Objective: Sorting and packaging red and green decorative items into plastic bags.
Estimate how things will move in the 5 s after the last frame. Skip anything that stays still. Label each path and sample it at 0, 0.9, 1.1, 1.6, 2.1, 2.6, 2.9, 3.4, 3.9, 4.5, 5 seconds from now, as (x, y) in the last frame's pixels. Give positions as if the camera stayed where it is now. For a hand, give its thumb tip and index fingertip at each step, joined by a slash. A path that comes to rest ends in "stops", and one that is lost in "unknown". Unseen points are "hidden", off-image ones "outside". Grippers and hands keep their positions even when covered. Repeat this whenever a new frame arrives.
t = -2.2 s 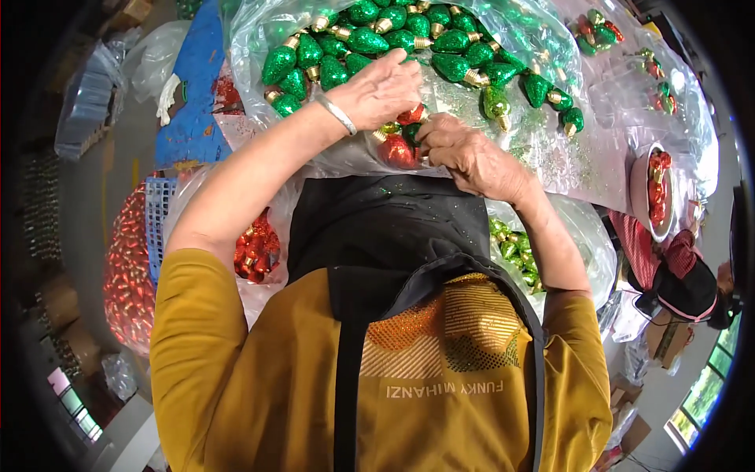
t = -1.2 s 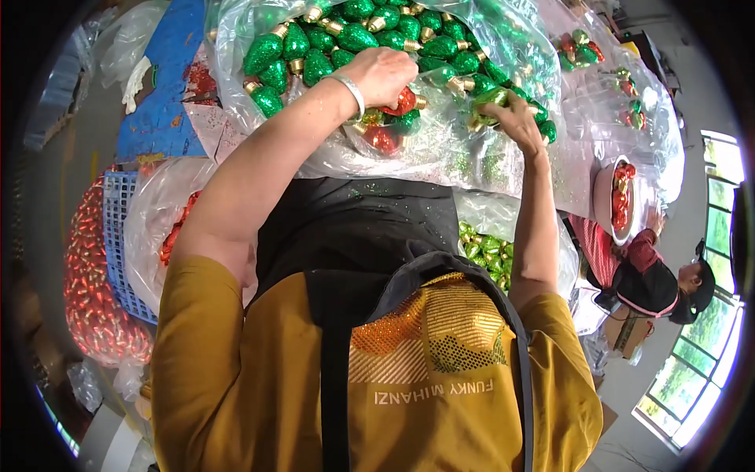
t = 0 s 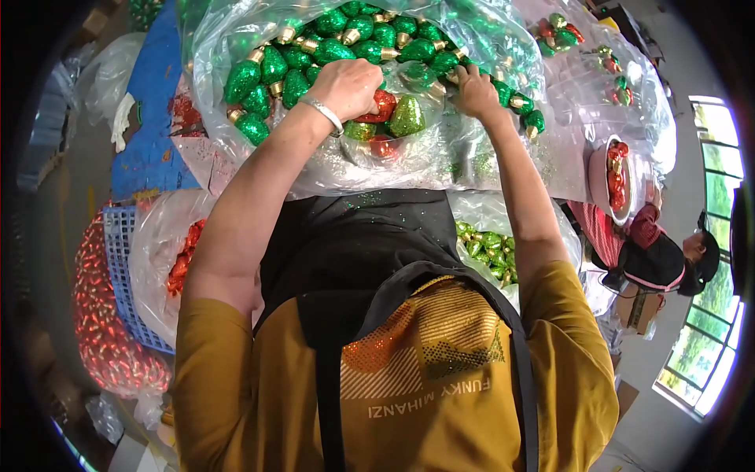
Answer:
clear plastic cup: (385, 125) (378, 141) (377, 137) (380, 142) (388, 150) (385, 155) (378, 151) (389, 147) (368, 139) (372, 128) (372, 128)
red glitter bulb: (377, 107) hidden hidden (365, 112) (378, 130) (379, 129) (365, 120) (384, 127) (367, 115) (363, 101) (363, 101)
green glitter bulb: (454, 76) (396, 147) (386, 152) (398, 157) (398, 167) (386, 163) (387, 164) (381, 156) (360, 151) (365, 139) (365, 139)
lime glitter bulb: hidden hidden hidden hidden hidden hidden hidden hidden (442, 231) (462, 122) hidden
left hand: (375, 110)/(359, 90) (367, 90)/(366, 80) (361, 99)/(371, 85) (390, 160)/(377, 147) (383, 173)/(383, 159) (379, 170)/(392, 148) (374, 171)/(396, 149) (379, 161)/(401, 120) (359, 150)/(383, 111) (206, 213)/(199, 187) (213, 296)/(213, 297)
right hand: (454, 77)/(463, 72) (366, 128)/(380, 108) (376, 140)/(384, 129) (411, 137)/(400, 127) (415, 131)/(410, 129) (403, 138)/(397, 132) (380, 129)/(378, 124) (508, 170)/(507, 170) (439, 231)/(443, 224) (446, 120)/(455, 101) (454, 126)/(456, 110)

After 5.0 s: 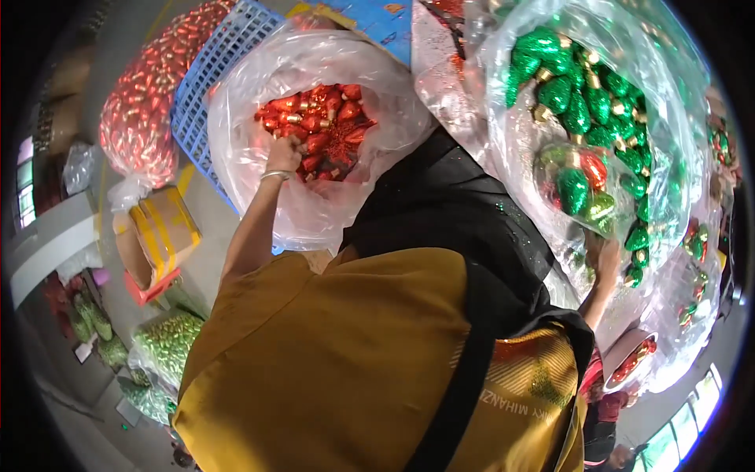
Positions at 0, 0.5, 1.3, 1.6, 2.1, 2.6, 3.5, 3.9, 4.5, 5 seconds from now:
clear plastic cup: (573, 186) (573, 186) (573, 186) (573, 186) (580, 190) (588, 201) (596, 198) (600, 191) (607, 194) (607, 203)
red glitter bulb: hidden (323, 116) (650, 229) (618, 225) (616, 236) (615, 229) (614, 227) (616, 228) (620, 232) (620, 236)
green glitter bulb: hidden hidden (593, 207) (595, 202) (595, 203) (601, 205) (639, 196) (635, 199) (630, 208) (631, 210)
left hand: (300, 144)/(299, 144) (332, 124)/(341, 111) (635, 234)/(644, 203) (601, 220)/(608, 191) (578, 217)/(609, 223) (583, 216)/(609, 216) (584, 214)/(610, 218) (593, 216)/(614, 217) (591, 222)/(612, 222) (588, 221)/(614, 225)
right hand: (598, 234)/(608, 225) (591, 234)/(602, 227) (587, 206)/(609, 209) (587, 207)/(610, 208) (588, 207)/(609, 210) (592, 209)/(614, 207) (631, 208)/(656, 192) (625, 214)/(650, 206) (628, 232)/(630, 237) (627, 222)/(643, 235)

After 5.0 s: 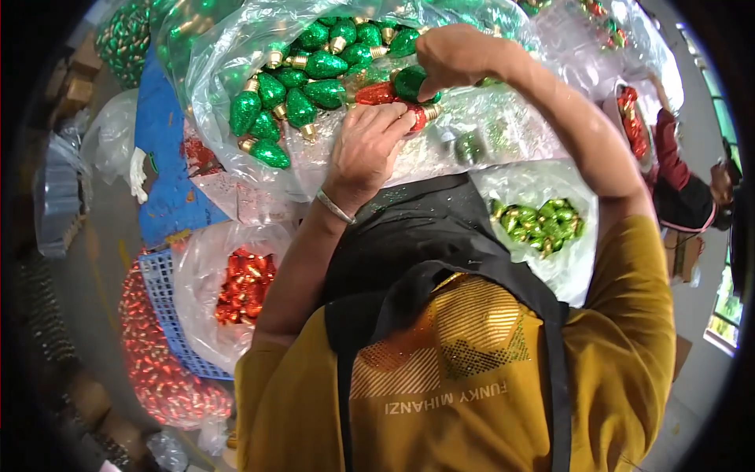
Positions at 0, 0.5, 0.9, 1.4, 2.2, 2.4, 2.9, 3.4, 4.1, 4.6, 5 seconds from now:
clear plastic cup: (392, 112) (387, 109) (388, 113) (396, 120) (392, 119) (386, 118) (389, 118) (402, 123) (409, 129) (559, 41) outside
lime glitter bulb: hidden hidden hidden (480, 183) (392, 84) (376, 87) (365, 103) (384, 107) (468, 33) outside outside
red glitter bulb: (415, 118) (413, 114) (418, 124) (403, 124) (403, 124) (403, 124) (403, 124) (412, 130) (411, 129) (551, 27) outside
green glitter bulb: (412, 84) (404, 79) (410, 90) (423, 96) (423, 96) (423, 96) (421, 95) (418, 94) (436, 99) (574, 19) outside
left hand: (402, 142)/(415, 114) (400, 135)/(412, 107) (406, 145)/(418, 118) (361, 157)/(359, 138) (376, 151)/(385, 129) (363, 155)/(380, 136) (358, 129)/(363, 112) (399, 124)/(388, 78) (393, 142)/(398, 96) (326, 179)/(322, 173) (332, 181)/(331, 179)
right hand: (417, 96)/(444, 77) (424, 87)/(431, 69) (424, 96)/(440, 86) (485, 99)/(466, 142) (394, 85)/(386, 54) (379, 88)/(366, 62) (362, 88)/(375, 78) (394, 119)/(406, 100) (416, 153)/(411, 139) (562, 61)/(566, 55) outside

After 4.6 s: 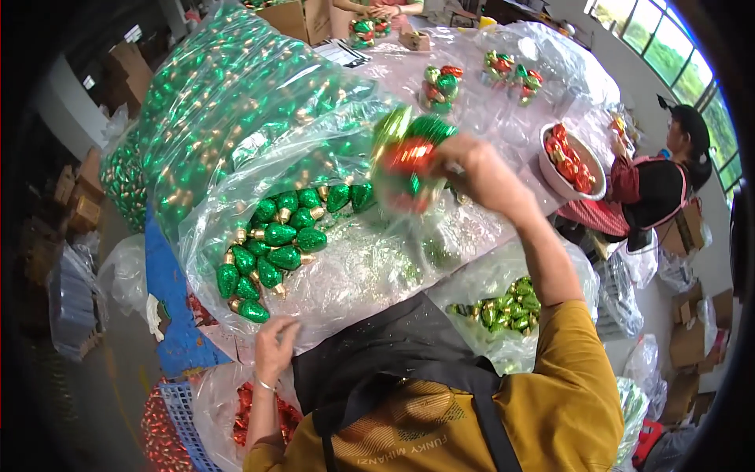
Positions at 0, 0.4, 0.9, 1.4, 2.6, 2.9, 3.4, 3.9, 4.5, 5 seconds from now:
clear plastic cup: (410, 171) (438, 86) (429, 91) (424, 88) (424, 88) (424, 88) hidden hidden hidden hidden
lime glitter bulb: (392, 127) (442, 56) hidden hidden hidden hidden hidden hidden hidden hidden
red glitter bulb: (409, 156) (439, 72) (434, 80) hidden hidden hidden hidden hidden hidden hidden
green glitter bulb: (431, 130) (459, 64) hidden hidden hidden hidden hidden hidden hidden hidden
clear plastic cup: hidden hidden hidden (509, 125) (391, 275) (387, 267) (387, 267) (387, 267) (387, 267) (380, 268)
red glitter bulb: hidden hidden hidden hidden hidden (242, 411) (235, 374) (230, 313) (313, 257) (346, 262)
green glitter bulb: hidden hidden hidden hidden hidden hidden (236, 256) (220, 272) (311, 201) (387, 223)
lime glitter bulb: hidden hidden hidden hidden hidden hidden hidden (501, 309) (412, 253) (379, 275)
left hand: (295, 327)/(293, 322) (303, 326)/(303, 325) (306, 318)/(304, 315) (326, 316)/(323, 312) (294, 397)/(280, 399) (230, 395)/(232, 395) (233, 271)/(219, 250) (231, 277)/(209, 263) (330, 217)/(287, 195) (369, 257)/(362, 233)
right hand: (443, 172)/(443, 166) (453, 77)/(455, 74) (441, 86)/(445, 80) (492, 121)/(498, 115) (377, 271)/(376, 246) (392, 258)/(390, 243) (536, 248)/(539, 245) (492, 308)/(494, 299) (416, 259)/(424, 228) (392, 267)/(397, 257)

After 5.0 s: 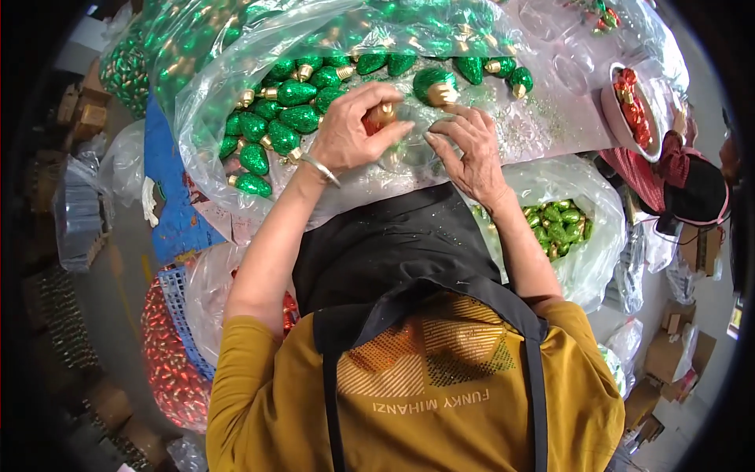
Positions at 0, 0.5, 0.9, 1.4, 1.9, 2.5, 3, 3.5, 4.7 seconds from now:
clear plastic cup: (413, 142) (395, 146) (366, 167) (366, 171) (371, 163) (372, 166) (369, 167) (369, 161) (334, 157)
red glitter bulb: (376, 118) (356, 184) stops
green glitter bulb: (434, 86) (434, 86) (390, 108) (336, 173) (351, 157) (361, 148) (364, 149) (361, 153) (308, 151)
lime glitter bulb: (396, 136) (343, 152) stops
left hand: (403, 124)/(400, 93) (368, 156)/(365, 144) (332, 171)/(332, 162) (340, 177)/(340, 159) (342, 177)/(340, 164) (351, 184)/(342, 177) (371, 181)/(366, 178) (360, 186)/(365, 186) (327, 186)/(328, 167)
right hand: (429, 142)/(436, 132) (438, 71)/(443, 64) (385, 116)/(391, 99) (350, 142)/(355, 124) (351, 159)/(352, 145) (393, 158)/(390, 150) (394, 150)/(395, 141) (373, 140)/(379, 132) (520, 211)/(526, 218)

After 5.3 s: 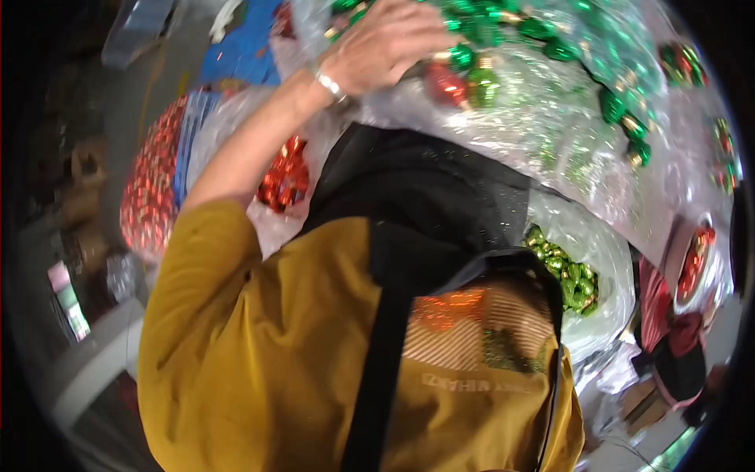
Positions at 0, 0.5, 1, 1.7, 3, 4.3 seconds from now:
clear plastic cup: (460, 78) (460, 78) (460, 78) (460, 78) (460, 78) (495, 87)
lime glitter bulb: hidden hidden (577, 207) (623, 121) (579, 162) hidden
red glitter bulb: hidden (259, 144) (285, 140) (269, 113) (514, 68) hidden
green glitter bulb: hidden hidden hidden (595, 41) (582, 99) (521, 102)
left hand: (416, 45)/(441, 43) (268, 135)/(268, 135) (287, 118)/(286, 120) (280, 125)/(265, 107) (504, 51)/(508, 48) (512, 67)/(514, 61)
right hand: (621, 389)/(619, 386) (570, 276)/(571, 275) (573, 163)/(580, 175) (579, 56)/(597, 59) (573, 128)/(565, 86) (524, 97)/(506, 87)

